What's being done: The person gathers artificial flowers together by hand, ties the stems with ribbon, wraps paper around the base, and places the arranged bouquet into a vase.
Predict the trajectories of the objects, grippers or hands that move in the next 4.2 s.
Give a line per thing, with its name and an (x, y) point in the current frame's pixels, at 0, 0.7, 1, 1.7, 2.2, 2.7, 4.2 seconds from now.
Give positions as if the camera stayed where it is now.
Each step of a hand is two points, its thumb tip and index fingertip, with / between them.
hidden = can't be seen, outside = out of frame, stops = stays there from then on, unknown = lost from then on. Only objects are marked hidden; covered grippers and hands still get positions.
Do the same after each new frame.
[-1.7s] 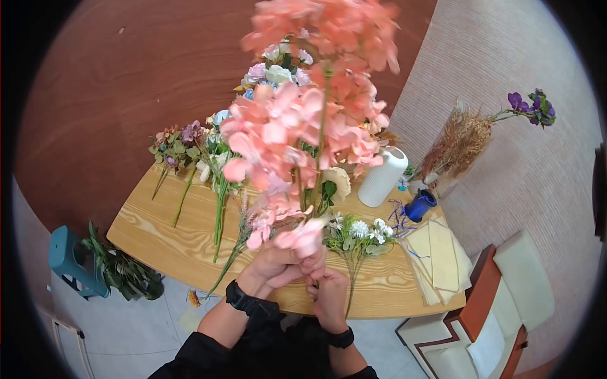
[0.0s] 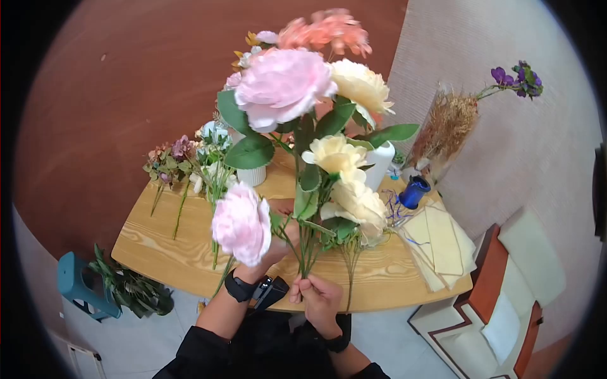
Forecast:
pink and cream rose bunch: (303, 156) (314, 170) (313, 167) (316, 164) (334, 163) (322, 163) (324, 158)
coral blossom branch: (322, 43) (245, 91) (236, 101) (216, 117) (267, 110) (243, 98) (222, 110)
left hand: (295, 222)/(291, 214) (312, 215)/(321, 209) (311, 213)/(323, 207) (323, 249)/(324, 224) (327, 251)/(333, 237) (326, 243)/(327, 234) (329, 244)/(329, 239)
right hand: (301, 279)/(293, 282) (312, 270)/(304, 273) (312, 267)/(304, 269) (311, 265)/(305, 262) (312, 265)/(309, 258) (312, 266)/(313, 258) (318, 264)/(318, 263)

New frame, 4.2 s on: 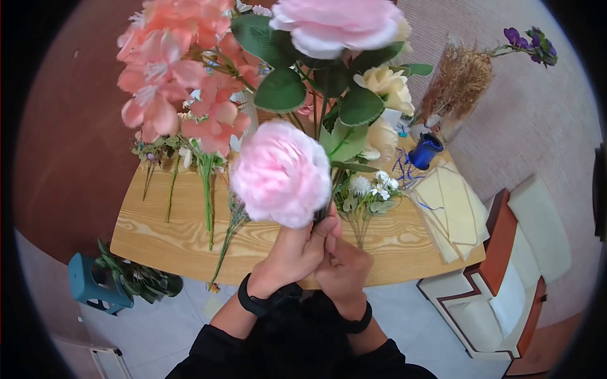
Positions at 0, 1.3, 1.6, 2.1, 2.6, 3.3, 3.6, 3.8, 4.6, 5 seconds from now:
pink and cream rose bunch: (322, 114) (347, 122) (332, 129) (322, 129) (337, 147) (351, 180) (317, 199) (326, 215) (322, 175) (326, 158)
coral blossom branch: (190, 71) (341, 67) (243, 86) (195, 77) (223, 72) (283, 61) (239, 78) (216, 99) (248, 73) (264, 57)
left hand: (334, 221)/(334, 215) (332, 219)/(331, 213) (325, 218)/(328, 210) (324, 213)/(323, 200) (322, 226)/(324, 221) (310, 238)/(322, 232) (306, 261)/(311, 251) (311, 240)/(316, 228) (308, 235)/(316, 231) (305, 232)/(316, 239)
right hand: (322, 242)/(323, 241) (320, 244)/(308, 232) (308, 245)/(304, 229) (310, 233)/(301, 235) (314, 242)/(307, 240) (313, 253)/(307, 250) (311, 263)/(307, 261) (309, 263)/(309, 261) (309, 264)/(305, 267) (314, 248)/(307, 253)

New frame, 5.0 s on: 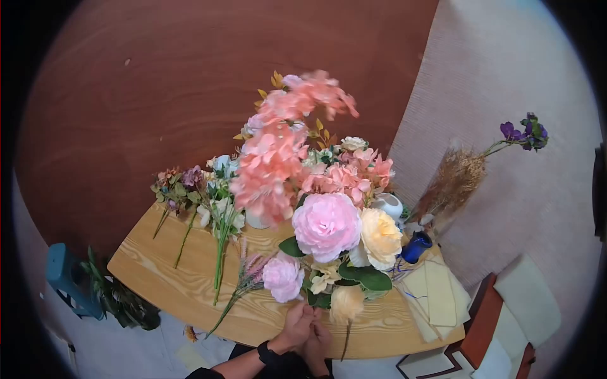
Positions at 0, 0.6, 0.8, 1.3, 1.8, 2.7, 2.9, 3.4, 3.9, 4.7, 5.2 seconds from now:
pink and cream rose bunch: (334, 251) (329, 252) (316, 253) (316, 266) (325, 244) (359, 248) (364, 260) (352, 274) (329, 261) (336, 248) (331, 252)
coral blossom branch: (299, 156) (288, 156) (284, 160) (291, 155) (298, 150) (371, 151) (373, 162) (301, 170) (243, 160) (314, 147) (326, 142)
left hand: (311, 307)/(317, 313) (311, 307)/(321, 310) (308, 306)/(317, 309) (307, 327)/(312, 325) (315, 303)/(318, 307) (319, 307)/(328, 307) (319, 312)/(324, 309) (314, 318)/(321, 307) (303, 315)/(313, 310) (300, 321)/(310, 316) (291, 308)/(295, 300)
right hand: (310, 321)/(303, 324) (309, 323)/(302, 325) (308, 323)/(304, 319) (301, 338)/(299, 332) (312, 319)/(303, 323) (324, 307)/(318, 309) (321, 310)/(318, 309) (314, 314)/(314, 308) (310, 314)/(308, 308) (306, 316)/(302, 318) (316, 320)/(311, 324)

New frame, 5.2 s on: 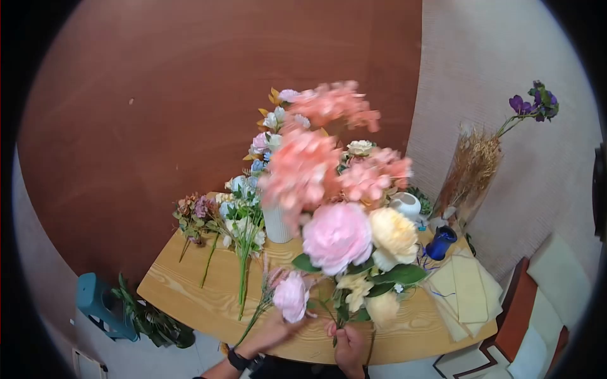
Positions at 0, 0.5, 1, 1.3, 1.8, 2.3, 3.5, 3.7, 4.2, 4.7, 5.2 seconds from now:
pink and cream rose bunch: (346, 261) (326, 284) (338, 278) (333, 294) (342, 265) (329, 272) (412, 269) (396, 255) (371, 238) (371, 228) (375, 244)
coral blossom branch: (327, 152) (272, 186) (304, 172) (316, 183) (333, 158) (317, 152) (420, 142) (398, 120) (386, 145) (386, 132) (430, 151)
pink lavender sprig: (267, 292) (267, 292) (267, 292) (267, 292) (267, 292) (267, 292) (274, 283) (277, 285) (235, 294) (350, 315) (281, 263)
left hand: (308, 319)/(312, 311) (271, 270)/(280, 250) (258, 237)/(276, 232) (304, 250)/(311, 237) (317, 319)/(322, 308) (317, 327)/(316, 330) (251, 321)/(246, 311) (258, 323)/(256, 317) (281, 342)/(288, 337) (316, 328)/(319, 321) (314, 310)/(319, 305)
right hand: (336, 328)/(330, 333) (328, 345)/(322, 343) (330, 344)/(325, 346) (329, 342)/(321, 342) (336, 334)/(327, 336) (327, 333)/(321, 333) (343, 329)/(337, 333) (339, 326)/(331, 332) (336, 320)/(328, 326) (329, 326)/(324, 326) (334, 322)/(324, 325)

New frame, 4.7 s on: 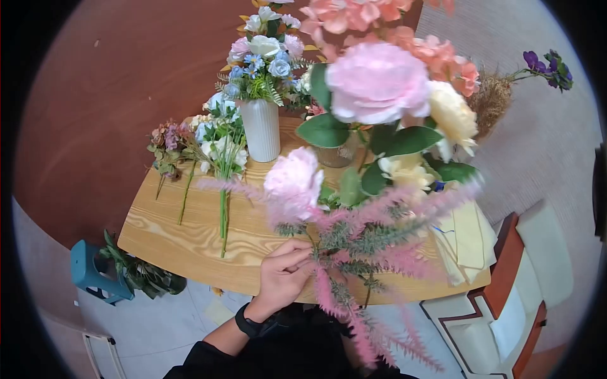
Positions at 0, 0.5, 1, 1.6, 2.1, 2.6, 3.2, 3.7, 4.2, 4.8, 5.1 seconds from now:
pink and cream rose bunch: (375, 142) (381, 160) (354, 164) (363, 176) (384, 166) (348, 156) (368, 153) (351, 142) (362, 145) (362, 151) (349, 149)
coral blossom branch: (398, 33) (453, 61) (400, 59) (427, 59) (443, 78) (393, 58) (392, 55) (365, 52) (386, 49) (403, 54) (370, 51)
pink lavender sprig: (360, 251) (266, 180) (307, 186) (308, 187) (238, 169) (294, 258) (272, 217) (299, 236) (311, 211) (299, 211) (293, 209)
left hand: (311, 265)/(314, 256) (308, 241)/(313, 235) (316, 244)/(320, 239) (305, 238)/(310, 245) (277, 240)/(280, 237) (307, 281)/(313, 272) (317, 261)/(315, 259) (319, 271)/(323, 266) (310, 265)/(319, 260) (314, 262)/(318, 258) (314, 257)/(315, 256)
right hand: (326, 261)/(319, 261) (332, 256)/(320, 260) (325, 258)/(316, 265) (323, 257)/(317, 266) (338, 250)/(328, 258) (324, 259)/(317, 255) (325, 257)/(315, 259) (329, 255)/(319, 261) (329, 257)/(317, 267) (323, 263)/(315, 268) (318, 263)/(310, 266)

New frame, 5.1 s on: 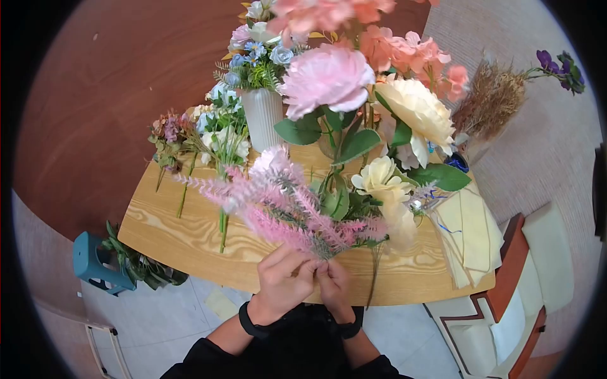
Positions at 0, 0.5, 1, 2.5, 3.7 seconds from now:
pink and cream rose bunch: (356, 142) (355, 156) (351, 185) (359, 158) (346, 182)
coral blossom branch: (379, 38) (380, 30) (345, 48) (382, 36) (354, 41)
pink lavender sprig: (289, 210) (277, 263) (292, 283) (284, 236) (294, 254)
left hand: (314, 258)/(315, 257) (309, 280)/(316, 262) (304, 274)/(316, 258) (324, 263)/(327, 265) (321, 277)/(327, 259)
right hand: (319, 262)/(311, 265) (315, 271)/(309, 264) (307, 281)/(302, 276) (318, 263)/(316, 248) (319, 268)/(315, 256)

